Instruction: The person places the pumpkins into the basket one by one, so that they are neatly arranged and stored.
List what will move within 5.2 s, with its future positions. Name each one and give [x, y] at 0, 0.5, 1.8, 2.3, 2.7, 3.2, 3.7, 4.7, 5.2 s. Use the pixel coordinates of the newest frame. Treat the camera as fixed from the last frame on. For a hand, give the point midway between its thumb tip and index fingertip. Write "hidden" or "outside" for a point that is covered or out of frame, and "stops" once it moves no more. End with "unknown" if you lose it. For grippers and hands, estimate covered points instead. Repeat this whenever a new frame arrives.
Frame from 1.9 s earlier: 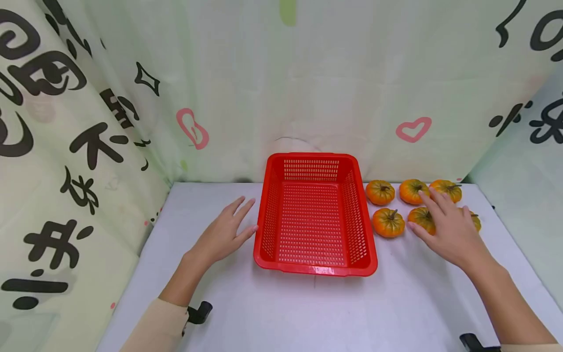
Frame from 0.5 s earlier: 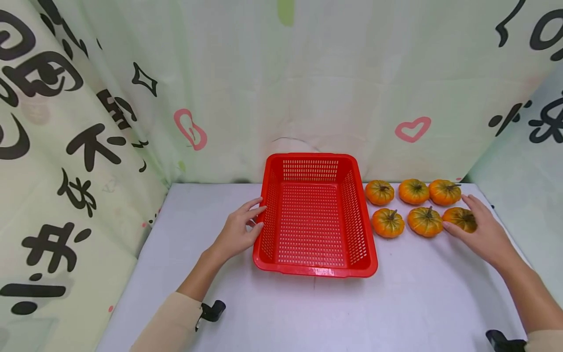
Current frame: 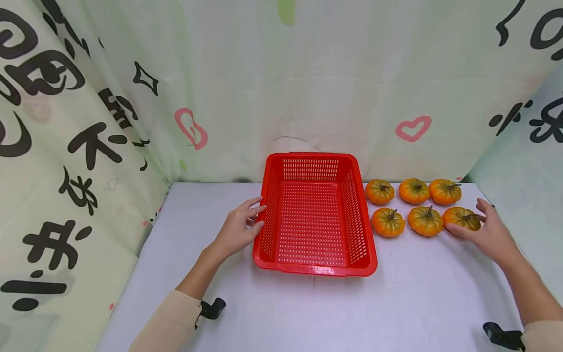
small orange pumpkin: [461, 221] [461, 222] [465, 214] [440, 206] [419, 199] [389, 188] [363, 179] [317, 166] [303, 174]
right hand: [467, 209] [468, 216] [472, 210] [445, 203] [423, 198] [393, 187] [367, 179] [323, 165] [310, 173]

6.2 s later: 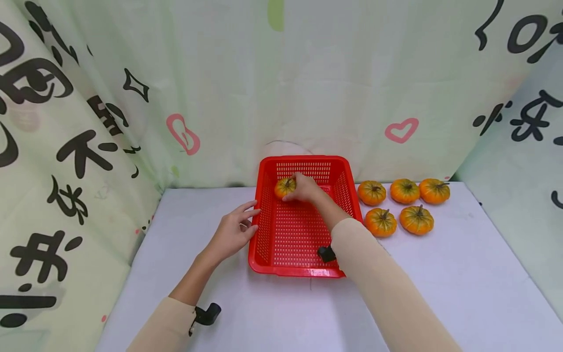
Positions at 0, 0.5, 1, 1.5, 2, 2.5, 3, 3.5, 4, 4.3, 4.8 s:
right hand: [295, 188] [294, 189] [295, 188] [303, 179] [331, 165] [365, 166] [398, 183] [421, 201] [422, 215] stops

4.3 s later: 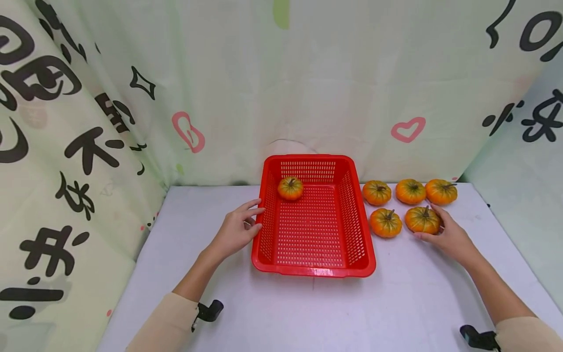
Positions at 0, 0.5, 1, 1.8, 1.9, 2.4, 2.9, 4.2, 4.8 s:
small orange pumpkin: [422, 221] [427, 221] [429, 208] [405, 187] [400, 184] [366, 175] [341, 171] [318, 179] [319, 185]
right hand: [428, 217] [431, 216] [432, 205] [410, 186] [404, 184] [372, 175] [347, 171] [326, 176] [327, 182]

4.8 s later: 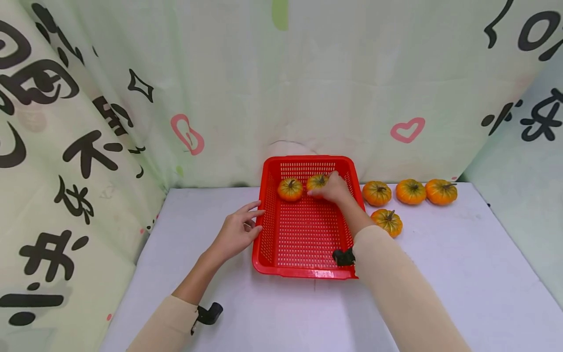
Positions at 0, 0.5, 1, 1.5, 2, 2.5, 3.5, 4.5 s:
right hand: [327, 183] [327, 184] [326, 185] [326, 184] [330, 177] [335, 175] [380, 197] [393, 218]

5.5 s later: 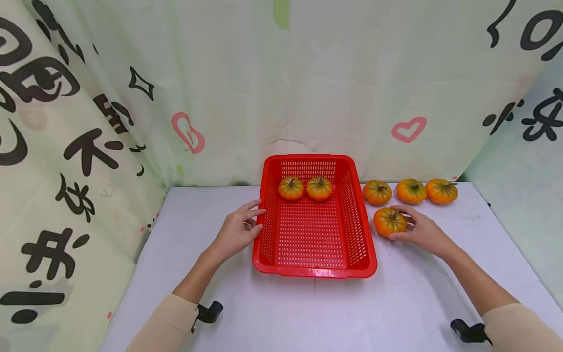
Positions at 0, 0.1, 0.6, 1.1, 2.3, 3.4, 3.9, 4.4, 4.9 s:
small orange pumpkin: [390, 222] [391, 221] [393, 210] [380, 197] [322, 191] [292, 210] [290, 214] stops
right hand: [394, 220] [395, 219] [397, 209] [385, 198] [328, 192] [299, 208] [298, 210] stops

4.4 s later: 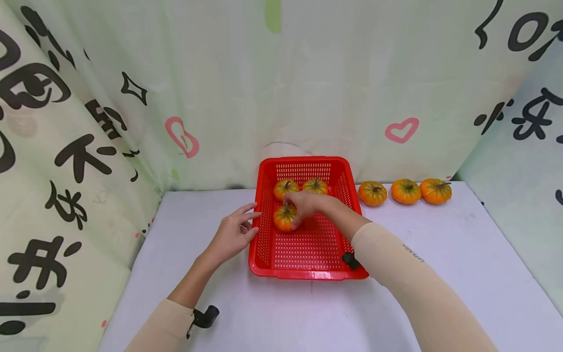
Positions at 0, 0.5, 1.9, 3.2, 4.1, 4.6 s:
right hand: [294, 215] [294, 217] [320, 192] [424, 178] [447, 187] [444, 188]

